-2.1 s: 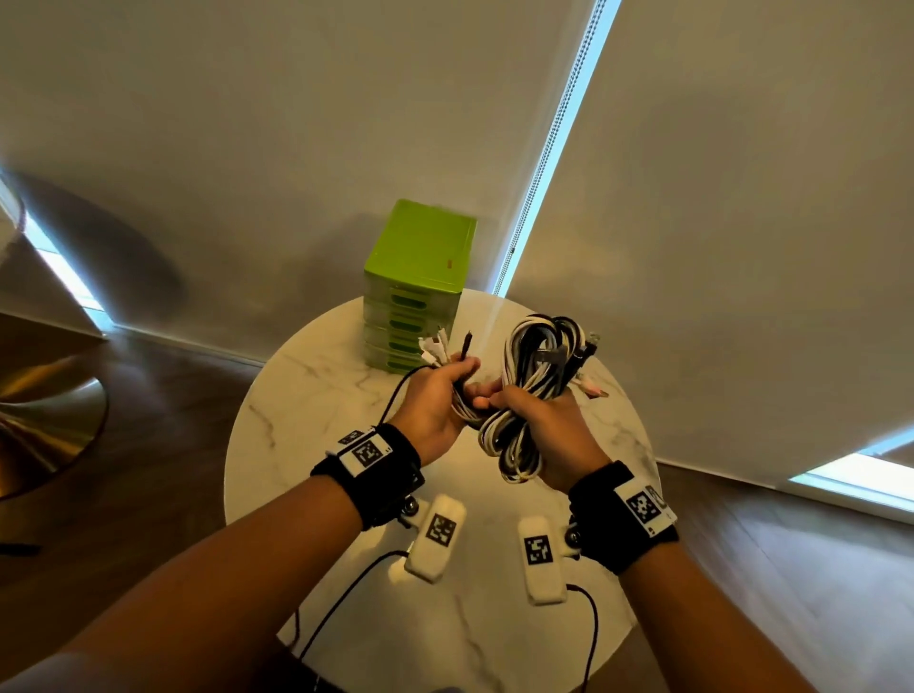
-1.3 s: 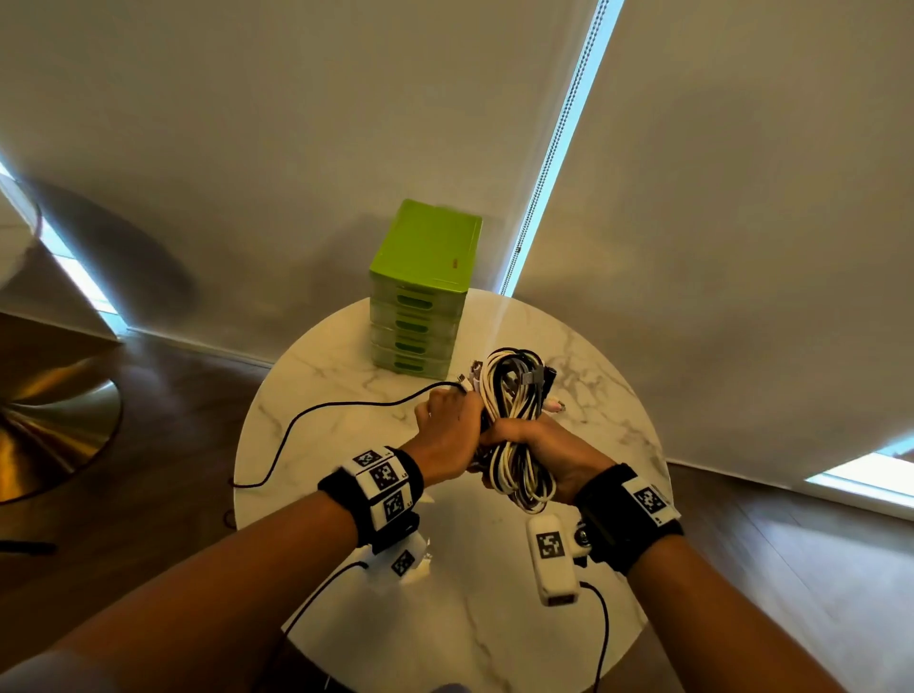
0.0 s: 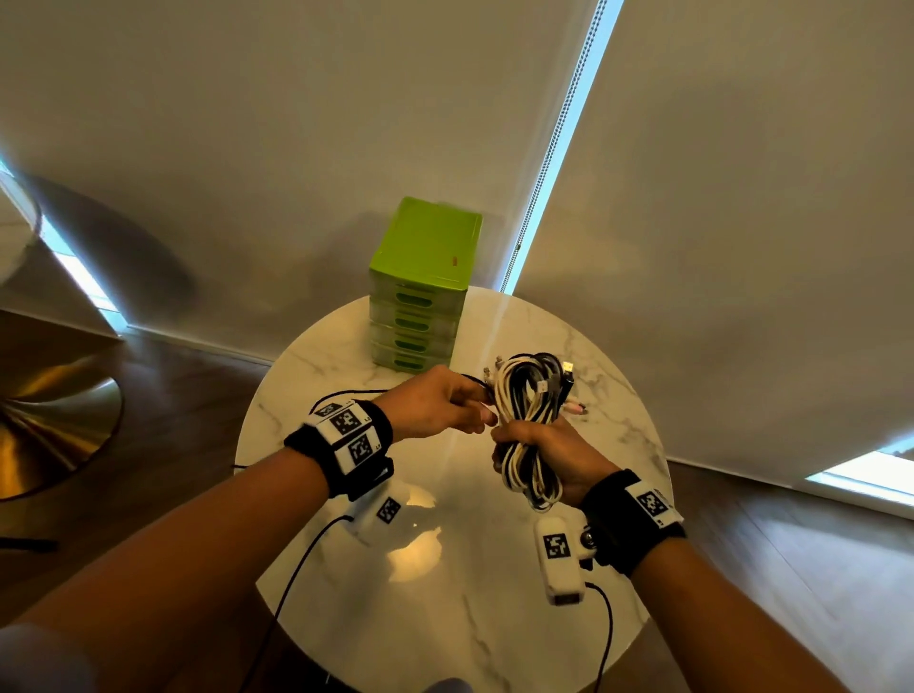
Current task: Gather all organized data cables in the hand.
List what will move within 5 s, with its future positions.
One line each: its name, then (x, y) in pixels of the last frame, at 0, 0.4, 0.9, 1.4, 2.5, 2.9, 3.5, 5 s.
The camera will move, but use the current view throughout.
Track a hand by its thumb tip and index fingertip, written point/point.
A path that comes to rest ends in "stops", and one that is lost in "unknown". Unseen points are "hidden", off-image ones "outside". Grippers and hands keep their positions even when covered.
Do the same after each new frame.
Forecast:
bundle of black and white data cables: (530, 424) (540, 418) (512, 432) (510, 421) (585, 384) (536, 426) (508, 422) (531, 428)
left hand: (486, 415)/(500, 408) (476, 385)/(477, 393) (474, 348)/(477, 367) (478, 344)/(513, 366) (473, 441)/(432, 449) (478, 379)/(473, 382) (479, 335)/(487, 350) (499, 417)/(498, 341)
right hand: (494, 436)/(491, 433) (504, 429)/(498, 418) (482, 454)/(482, 446) (481, 436)/(476, 423) (548, 385)/(551, 381) (498, 442)/(498, 435) (477, 436)/(477, 421) (496, 443)/(481, 415)

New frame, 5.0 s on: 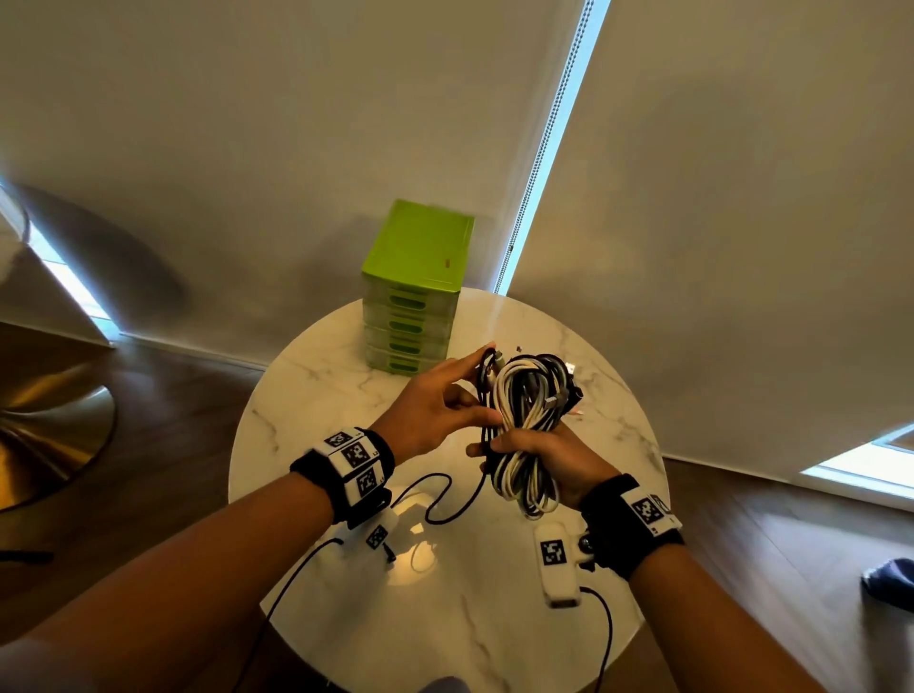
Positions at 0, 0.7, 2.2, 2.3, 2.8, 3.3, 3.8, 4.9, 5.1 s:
bundle of black and white data cables: (526, 427) (560, 387) (514, 419) (514, 419) (521, 426) (557, 391) (536, 421) (503, 431) (492, 430)
left hand: (493, 417)/(491, 341) (485, 453)/(484, 483) (482, 336)/(482, 355) (487, 325)/(479, 352) (491, 337)/(506, 353) (495, 444)/(497, 460) (463, 416)/(457, 406) (538, 418)/(515, 413) (519, 412)/(478, 383)
right hand: (490, 443)/(476, 415) (520, 388)/(517, 395) (477, 438)/(475, 414) (477, 434)/(474, 414) (483, 440)/(485, 422) (516, 395)/(521, 393) (498, 431)/(497, 429) (479, 452)/(475, 445) (464, 459)/(452, 432)

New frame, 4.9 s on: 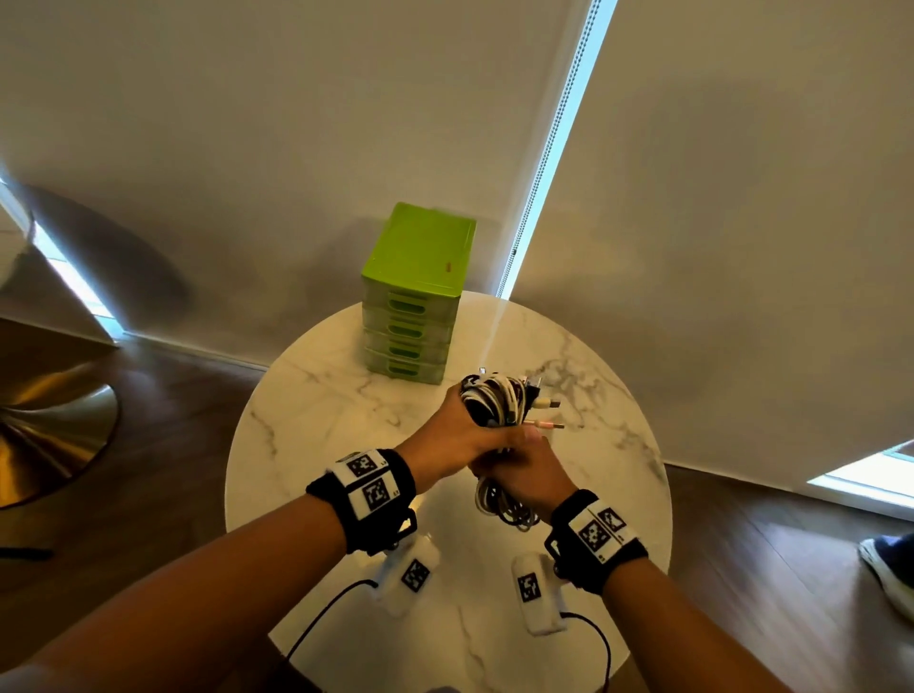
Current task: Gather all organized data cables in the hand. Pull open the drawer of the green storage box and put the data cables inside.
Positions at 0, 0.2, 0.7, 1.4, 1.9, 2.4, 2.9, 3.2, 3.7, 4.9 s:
bundle of black and white data cables: (501, 440) (490, 440) (486, 418) (465, 399) (438, 434) (406, 407) (386, 400) stops
translucent drawer with green handle: (404, 372) (404, 372) (404, 372) (402, 370) (391, 412) stops
left hand: (537, 428)/(513, 423) (518, 422)/(477, 390) (443, 393)/(446, 379) (400, 367)/(408, 376) (378, 444)/(395, 450) (357, 444)/(356, 458) (345, 433)/(341, 425) (388, 380)/(386, 377) (409, 382)/(402, 381) (379, 377)/(385, 372)
right hand: (477, 461)/(473, 454) (462, 468)/(450, 440) (459, 430)/(458, 419) (442, 412)/(440, 397) (417, 451)/(416, 434) (384, 419)/(391, 424) (359, 399)/(371, 407) (363, 398)/(383, 409) (374, 413)/(422, 390) (382, 424)/(407, 386)

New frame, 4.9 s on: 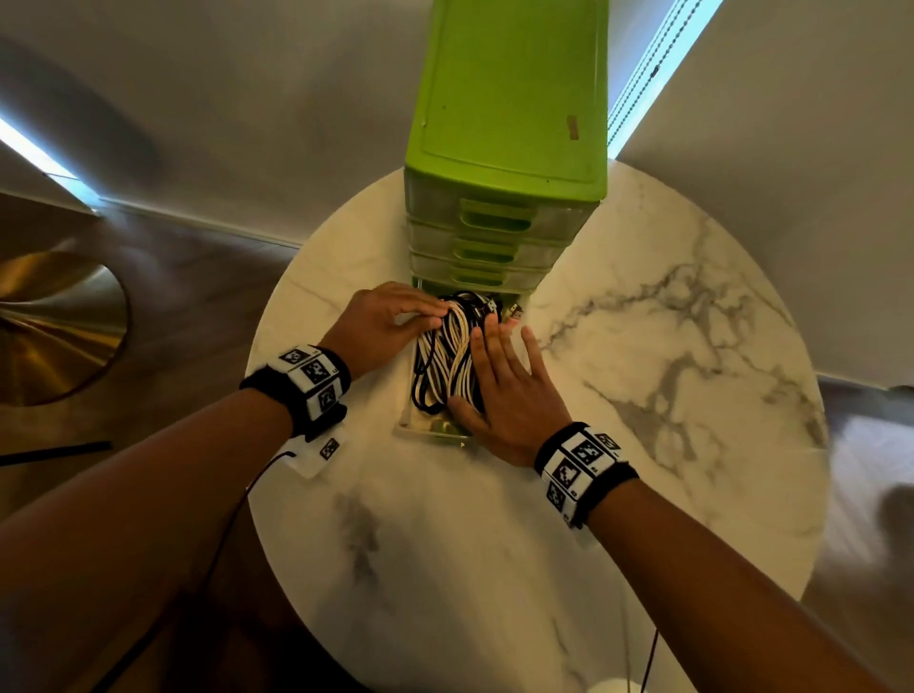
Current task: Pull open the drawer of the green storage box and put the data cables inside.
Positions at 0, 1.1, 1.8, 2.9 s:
bundle of black and white data cables: (453, 353) (457, 339) (468, 330) (468, 304)
translucent drawer with green handle: (451, 376) (460, 355) (476, 346) (472, 318)
left hand: (436, 320)/(443, 309) (456, 282)/(422, 229) (450, 276)/(426, 213) (455, 283)/(433, 233)
right hand: (447, 400)/(477, 331) (457, 432)/(476, 320) (492, 420)/(488, 295) (497, 341)/(493, 307)

